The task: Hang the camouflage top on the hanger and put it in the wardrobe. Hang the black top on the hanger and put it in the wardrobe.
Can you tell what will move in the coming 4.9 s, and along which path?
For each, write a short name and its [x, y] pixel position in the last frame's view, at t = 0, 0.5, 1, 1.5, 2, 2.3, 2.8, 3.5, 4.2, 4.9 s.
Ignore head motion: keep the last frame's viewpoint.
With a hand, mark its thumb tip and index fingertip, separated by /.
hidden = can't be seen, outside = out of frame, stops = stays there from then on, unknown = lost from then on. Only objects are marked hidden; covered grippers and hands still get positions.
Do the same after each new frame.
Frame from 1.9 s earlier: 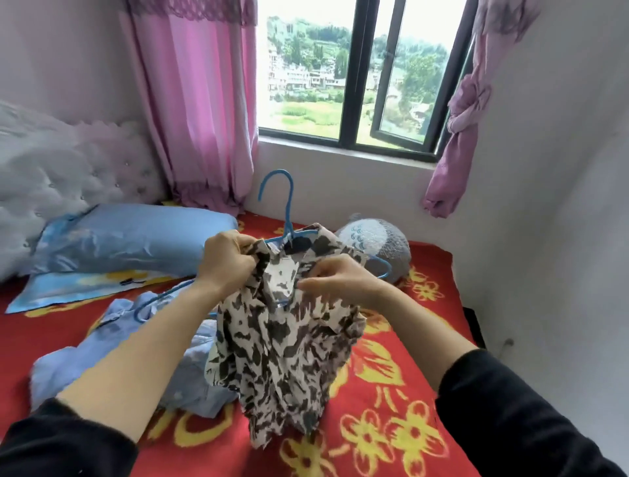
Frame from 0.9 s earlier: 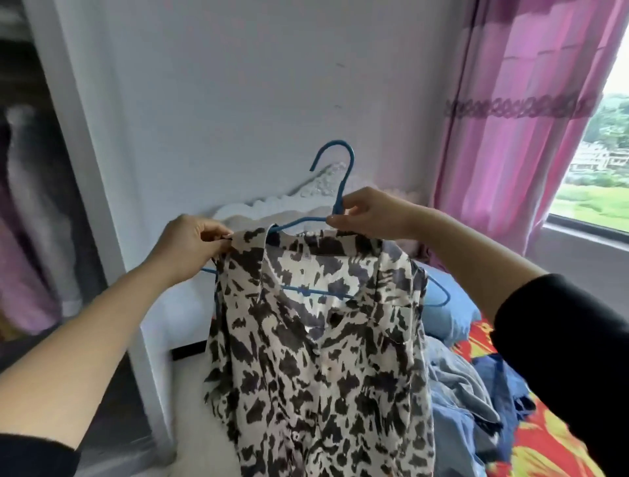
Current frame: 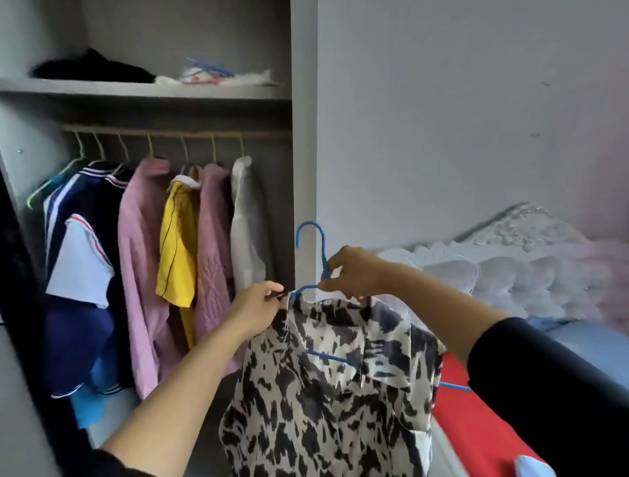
camouflage top: [334, 398] [317, 345] [309, 290] [313, 246] [312, 242] [325, 280] stops
blue hanger: [325, 280] [279, 226] [264, 177] [268, 148] [263, 155] [258, 157] [258, 157] [258, 157] [258, 157] hidden
pink hanger: hidden [298, 157] [298, 157] [298, 157] [298, 157] [298, 157] [299, 153] [275, 160] [189, 330] hidden
left hand: [277, 297]/[285, 288] [259, 251]/[273, 243] [249, 188]/[259, 183] [253, 154]/[253, 132] [251, 146]/[255, 130] [252, 145]/[254, 130] [253, 144]/[254, 130] [253, 153]/[253, 135] [214, 280]/[231, 270] unknown
right hand: [319, 282]/[328, 283] [276, 233]/[284, 234] [266, 182]/[269, 179] [268, 152]/[274, 150] [267, 159]/[268, 157] [264, 151]/[266, 158] [290, 165]/[299, 160] [274, 158]/[267, 159] [179, 334]/[182, 321] unknown

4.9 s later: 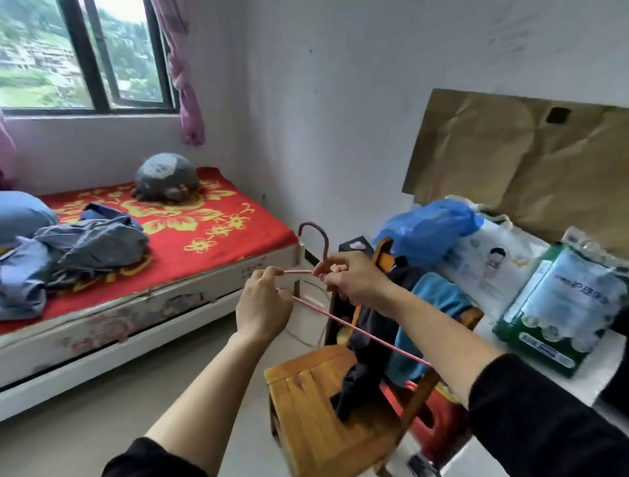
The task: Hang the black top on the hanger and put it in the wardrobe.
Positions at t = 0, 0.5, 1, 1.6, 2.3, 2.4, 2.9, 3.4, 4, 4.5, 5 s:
pink hanger: [324, 272] [472, 258] [455, 290] [449, 275] [277, 296] [249, 294] [131, 306] [152, 286] [185, 281] [206, 264] [146, 234]
black top with teal side: [393, 329] [393, 329] [401, 324] [401, 284] [238, 345] [197, 356] [112, 394] [142, 386] [148, 366] [101, 368] [75, 410]
left hand: [281, 287]/[281, 267] [392, 282]/[384, 274] [402, 281]/[398, 285] [395, 209]/[400, 209] [239, 236]/[240, 231] [180, 256]/[178, 249] [19, 383]/[16, 415] [90, 390]/[95, 381] [17, 358]/[24, 349] outside/[19, 279] outside/[16, 276]
right hand: [323, 277]/[313, 278] [470, 245]/[465, 260] [440, 284]/[451, 285] [442, 277]/[452, 274] [263, 298]/[252, 290] [228, 293]/[222, 292] [114, 295]/[105, 285] [141, 280]/[135, 276] [175, 279]/[174, 278] [186, 268]/[186, 272] [110, 227]/[120, 226]

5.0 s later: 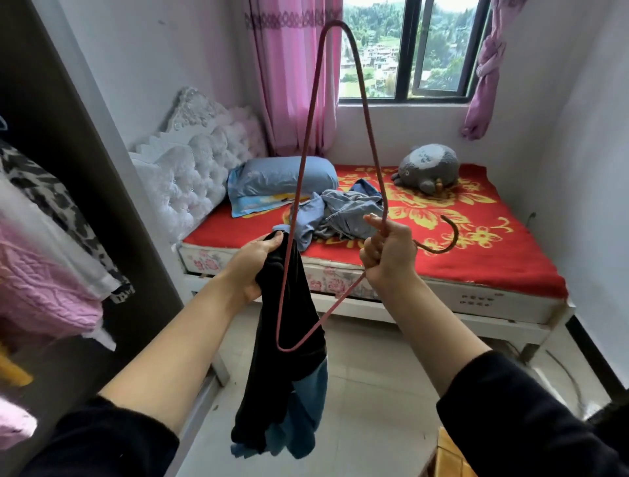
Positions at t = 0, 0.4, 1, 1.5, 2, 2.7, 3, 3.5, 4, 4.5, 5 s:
pink hanger: [393, 244] [366, 243] [361, 258] [323, 212] [302, 210] [213, 181] [151, 144] [70, 82] outside outside outside
black top with teal side: [285, 359] [288, 354] [298, 341] [306, 341] [302, 353] [254, 298] [222, 253] [145, 186] [68, 139] [14, 114] [26, 119]
left hand: [285, 235]/[293, 242] [265, 228]/[277, 233] [204, 250]/[210, 260] [238, 237]/[241, 230] [242, 236]/[230, 253] [158, 212]/[160, 229] [116, 188]/[117, 201] [29, 127]/[30, 115] outside outside outside
right hand: [367, 225]/[375, 229] [347, 231]/[346, 236] [357, 247]/[358, 257] [301, 202]/[314, 221] [276, 203]/[290, 219] [208, 185]/[234, 197] [144, 139]/[152, 145] [68, 77]/[84, 82] outside outside outside

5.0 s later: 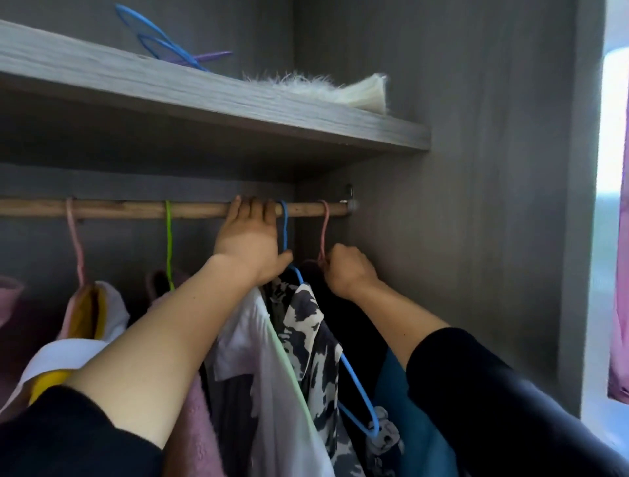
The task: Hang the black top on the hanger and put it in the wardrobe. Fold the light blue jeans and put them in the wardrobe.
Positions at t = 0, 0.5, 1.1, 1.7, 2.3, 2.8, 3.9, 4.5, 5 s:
black top with teal side: [374, 364] outside outside hidden hidden hidden hidden hidden hidden
left hand: [294, 246]/[273, 193] [309, 305]/[305, 266] outside unknown
right hand: [324, 265]/[330, 264] [356, 330]/[365, 307] unknown

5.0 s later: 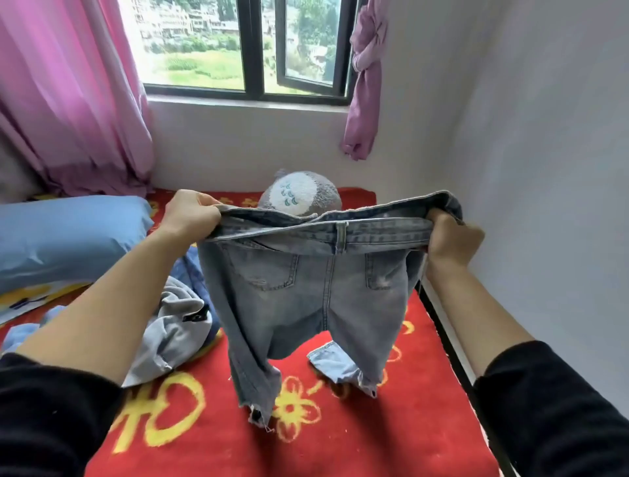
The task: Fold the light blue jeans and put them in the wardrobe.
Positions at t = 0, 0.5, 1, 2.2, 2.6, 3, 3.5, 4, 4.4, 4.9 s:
light blue ripped jeans: [319, 290] [310, 265] [312, 163] [315, 356] [320, 385] [318, 391] [317, 397] [316, 402] [289, 399] [280, 389]
left hand: [211, 219]/[229, 213] [248, 193]/[256, 188] [229, 142]/[237, 123] outside outside outside outside [376, 469]/[363, 476] outside outside
right hand: [424, 213]/[426, 220] [384, 187]/[375, 195] [396, 131]/[390, 148] [416, 468]/[420, 472] outside [394, 450]/[396, 445] [389, 430]/[401, 420] [337, 426]/[339, 427] [268, 404]/[278, 412] [259, 443]/[257, 441]

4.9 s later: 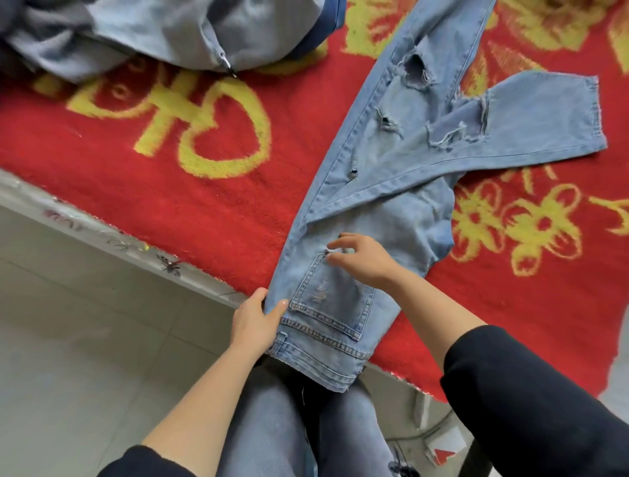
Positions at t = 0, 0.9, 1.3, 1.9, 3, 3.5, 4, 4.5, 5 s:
light blue ripped jeans: [383, 202] [402, 176] [414, 141] [408, 127] [378, 193] [373, 211] [341, 298] [387, 250] [409, 167]
left hand: [285, 299]/[272, 309] [377, 191]/[385, 158] [386, 130]/[386, 144] [364, 108]/[359, 129] [310, 230]/[306, 235] [285, 290]/[272, 297] [240, 431]/[229, 420] [327, 196]/[333, 216] [407, 26]/[411, 58]
right hand: [327, 256]/[324, 247] [483, 152]/[484, 162] [530, 14]/[534, 19] outside [375, 246]/[392, 216] [345, 322]/[354, 319] [308, 466]/[326, 441] [466, 296]/[429, 267] [484, 116]/[476, 118]

